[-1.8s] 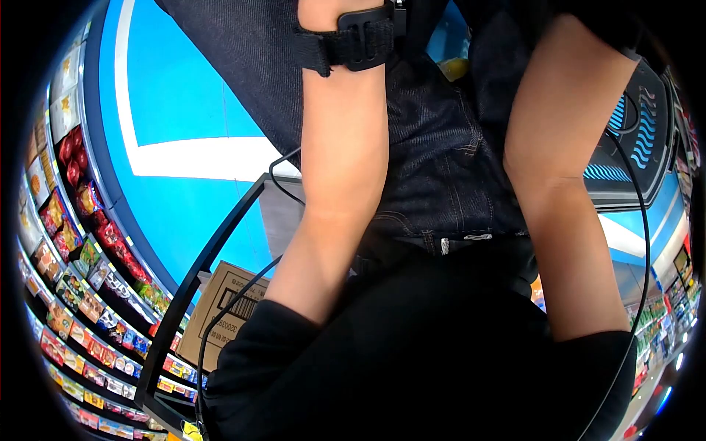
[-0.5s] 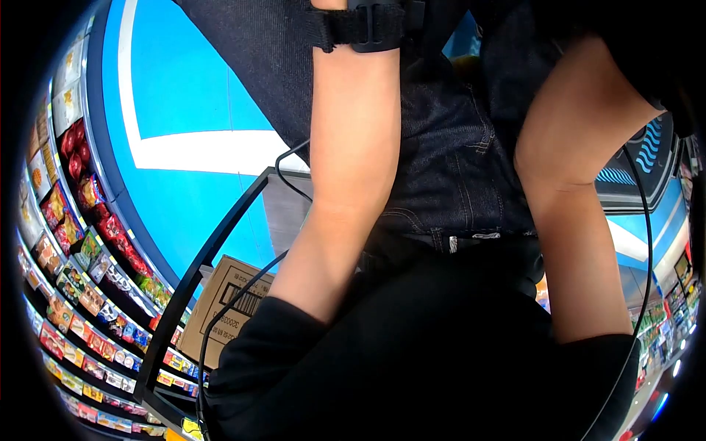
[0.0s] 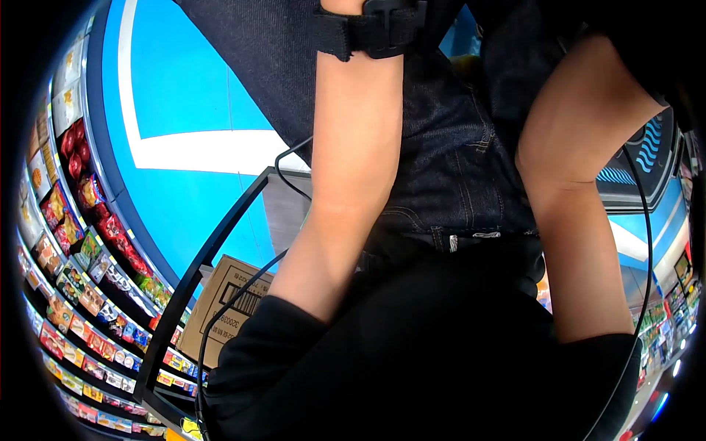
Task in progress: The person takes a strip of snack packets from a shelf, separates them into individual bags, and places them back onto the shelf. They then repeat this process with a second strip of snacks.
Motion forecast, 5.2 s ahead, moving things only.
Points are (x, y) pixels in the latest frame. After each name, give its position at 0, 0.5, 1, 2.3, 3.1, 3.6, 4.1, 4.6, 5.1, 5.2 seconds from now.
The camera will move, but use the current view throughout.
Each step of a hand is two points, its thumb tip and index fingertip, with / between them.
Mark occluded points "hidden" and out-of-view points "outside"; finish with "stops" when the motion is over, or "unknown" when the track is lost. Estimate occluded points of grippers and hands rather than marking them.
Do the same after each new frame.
left hand: (384, 69)/(398, 21) (373, 76)/(382, 32) (367, 75)/(375, 34) (360, 91)/(371, 53) (363, 80)/(372, 44) (364, 79)/(373, 42) (370, 82)/(384, 41) (371, 82)/(385, 42) (377, 80)/(390, 39) (377, 80)/(390, 38)

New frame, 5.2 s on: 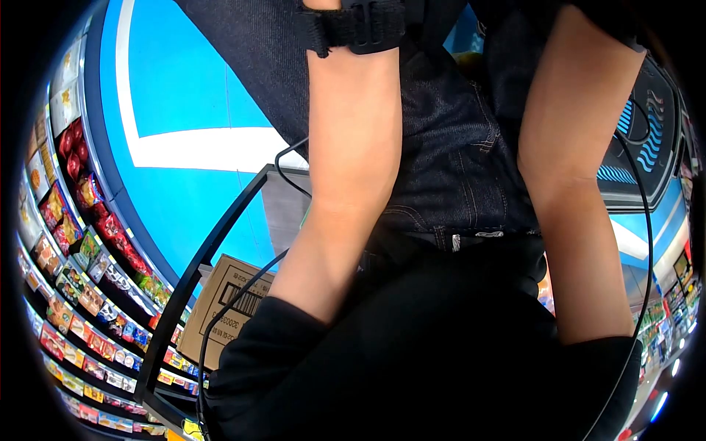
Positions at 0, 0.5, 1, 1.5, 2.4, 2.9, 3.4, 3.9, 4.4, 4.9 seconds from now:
left hand: (380, 77)/(394, 33) (393, 68)/(404, 17) (372, 82)/(386, 40) (367, 71)/(376, 18) outside outside unknown

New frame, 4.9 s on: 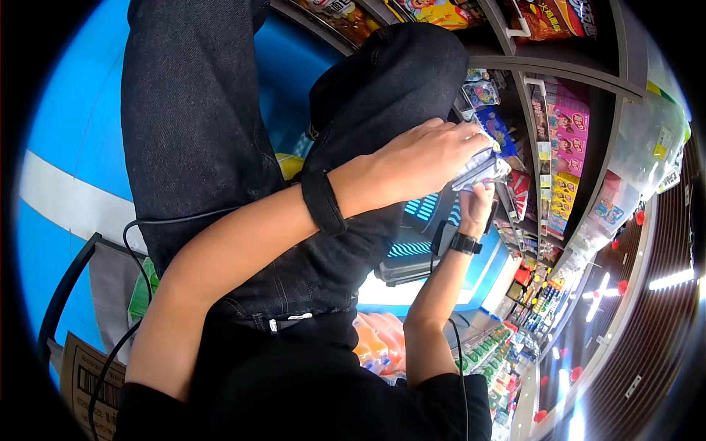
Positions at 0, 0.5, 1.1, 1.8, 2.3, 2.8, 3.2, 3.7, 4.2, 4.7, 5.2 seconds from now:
folded strip of blueberry QQ candy packets: (481, 158) (510, 140) (492, 115) (498, 123) (490, 112) (493, 114) (488, 111) (492, 117) (491, 118) (487, 107) (492, 114)
left hand: (458, 164)/(482, 141) (443, 171)/(454, 163) (442, 176)/(451, 167) (439, 173)/(450, 166) (439, 173)/(449, 167) (439, 175)/(447, 167) (435, 182)/(444, 172) stops
right hand: (474, 183)/(477, 160) (508, 147)/(506, 147) (487, 118)/(493, 120) (481, 122)/(497, 131) (496, 109)/(492, 114) (494, 119)/(492, 129) (483, 116)/(491, 121) (489, 124)/(486, 129) (493, 128)/(492, 131) (484, 108)/(485, 118) (501, 124)/(499, 134)

